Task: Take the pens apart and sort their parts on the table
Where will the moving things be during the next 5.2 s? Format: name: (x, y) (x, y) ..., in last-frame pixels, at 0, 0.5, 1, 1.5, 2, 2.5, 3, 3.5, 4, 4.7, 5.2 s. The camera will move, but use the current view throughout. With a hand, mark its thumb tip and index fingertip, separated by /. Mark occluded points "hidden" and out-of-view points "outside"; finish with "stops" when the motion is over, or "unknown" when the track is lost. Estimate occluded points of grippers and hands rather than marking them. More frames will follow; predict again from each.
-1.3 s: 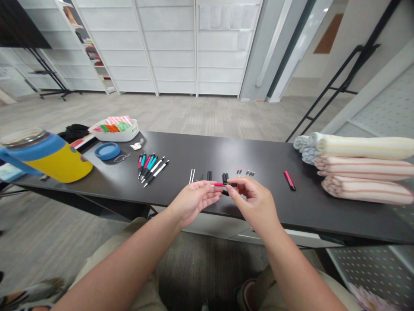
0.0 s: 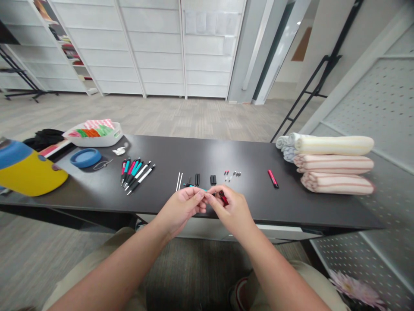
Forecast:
pink pen barrel: (224, 199) (243, 187) (239, 183) (279, 180) (261, 172) (258, 176) (260, 177) (263, 176) (261, 176) (269, 181) (269, 181)
teal pen: (199, 188) (199, 188) (199, 188) (199, 188) (199, 188) (199, 188) (199, 188) (199, 188) (199, 188) (211, 198) (210, 202)
left hand: (207, 193)/(209, 198) (208, 193)/(209, 197) (212, 198)/(211, 202) (211, 199)/(209, 204) (211, 199)/(210, 204) (212, 201)/(209, 207) (212, 201)/(209, 208) (213, 202)/(209, 208) (212, 209)/(210, 214) (204, 208)/(210, 200) (200, 207)/(200, 209)
right hand: (207, 196)/(207, 197) (236, 185)/(237, 186) (232, 182)/(233, 182) (288, 164)/(278, 168) (265, 174)/(269, 177) (263, 182)/(267, 186) (265, 182)/(268, 183) (267, 181)/(269, 183) (262, 178)/(263, 180) (214, 202)/(213, 200) (207, 207)/(208, 204)

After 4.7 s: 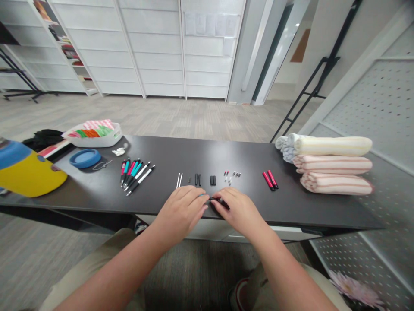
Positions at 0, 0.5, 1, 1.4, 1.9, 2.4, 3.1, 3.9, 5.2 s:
left hand: (204, 209)/(210, 200) (200, 208)/(200, 209) (204, 209)/(199, 211) (204, 208)/(197, 211) (199, 211)/(202, 210) (205, 209)/(201, 210) (203, 208)/(203, 214) (205, 208)/(195, 212) (203, 210)/(198, 214)
right hand: (214, 202)/(213, 200) (207, 207)/(208, 205) (209, 208)/(209, 205) stops

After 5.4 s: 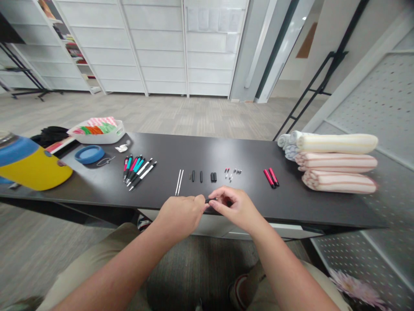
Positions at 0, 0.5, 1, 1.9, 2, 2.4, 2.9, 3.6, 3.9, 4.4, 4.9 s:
teal pen: (207, 201) (208, 199) (200, 196) (198, 197) (198, 197) (200, 198) stops
black rubber pen grip: hidden hidden (215, 193) (224, 179) (223, 179) (219, 180) (226, 175) (226, 176) (226, 177) (218, 178) (218, 177)
left hand: (204, 205)/(197, 209) (208, 204)/(195, 208) (205, 200)/(189, 205) (198, 199)/(188, 204) (198, 199)/(189, 205) (200, 201)/(191, 206) stops
right hand: (211, 203)/(210, 200) (214, 200)/(211, 198) (219, 195)/(217, 193) (228, 183)/(227, 180) (227, 182)/(227, 180) (220, 176)/(217, 176) (228, 184)/(215, 173) (231, 172)/(222, 171) (230, 172)/(219, 171) (226, 174)/(218, 172) (224, 182)/(216, 174)

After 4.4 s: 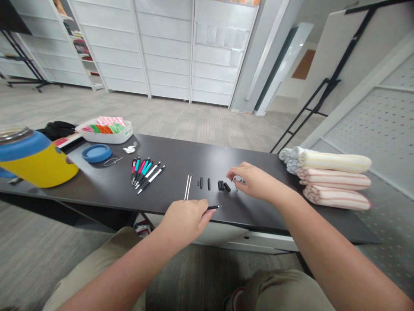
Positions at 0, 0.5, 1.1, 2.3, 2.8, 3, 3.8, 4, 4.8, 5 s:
right hand: (236, 183)/(228, 181) (232, 190)/(224, 182) (227, 190)/(220, 179) (225, 191)/(217, 183) (223, 190)/(215, 187) (222, 190)/(216, 186) (221, 189)/(214, 184) (221, 190)/(213, 183) (220, 190)/(216, 186) (219, 190)/(211, 183)

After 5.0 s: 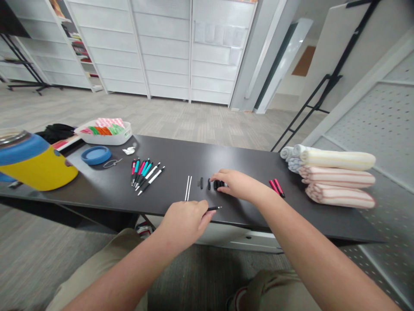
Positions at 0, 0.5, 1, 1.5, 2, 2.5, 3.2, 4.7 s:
right hand: (220, 190)/(211, 183) (219, 191)/(214, 186) (220, 190)/(214, 185) (221, 191)/(214, 185) (222, 186)/(217, 181) (216, 210)/(216, 218) (218, 207)/(215, 209) (218, 205)/(214, 208)

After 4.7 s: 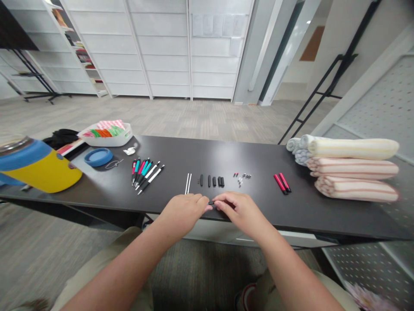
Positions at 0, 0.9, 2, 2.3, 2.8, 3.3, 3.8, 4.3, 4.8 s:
black pen tip section: hidden (210, 195) (203, 184) (205, 177) (205, 177) (205, 177) (205, 177) hidden hidden
white ink refill: hidden (197, 195) (185, 186) (186, 186) (187, 185) (189, 193) (184, 185) stops
left hand: (210, 210)/(201, 209) (189, 198)/(190, 200) (179, 190)/(179, 192) (179, 191)/(179, 193) (180, 190)/(179, 192) (182, 196)/(182, 198) (176, 189)/(177, 191) stops
right hand: (217, 203)/(213, 206) (216, 197)/(214, 196) (203, 185)/(203, 183) (203, 186)/(200, 182) (203, 186)/(202, 183) (197, 193)/(196, 192) (205, 184)/(205, 186) (201, 185)/(202, 185) (203, 184)/(201, 186)

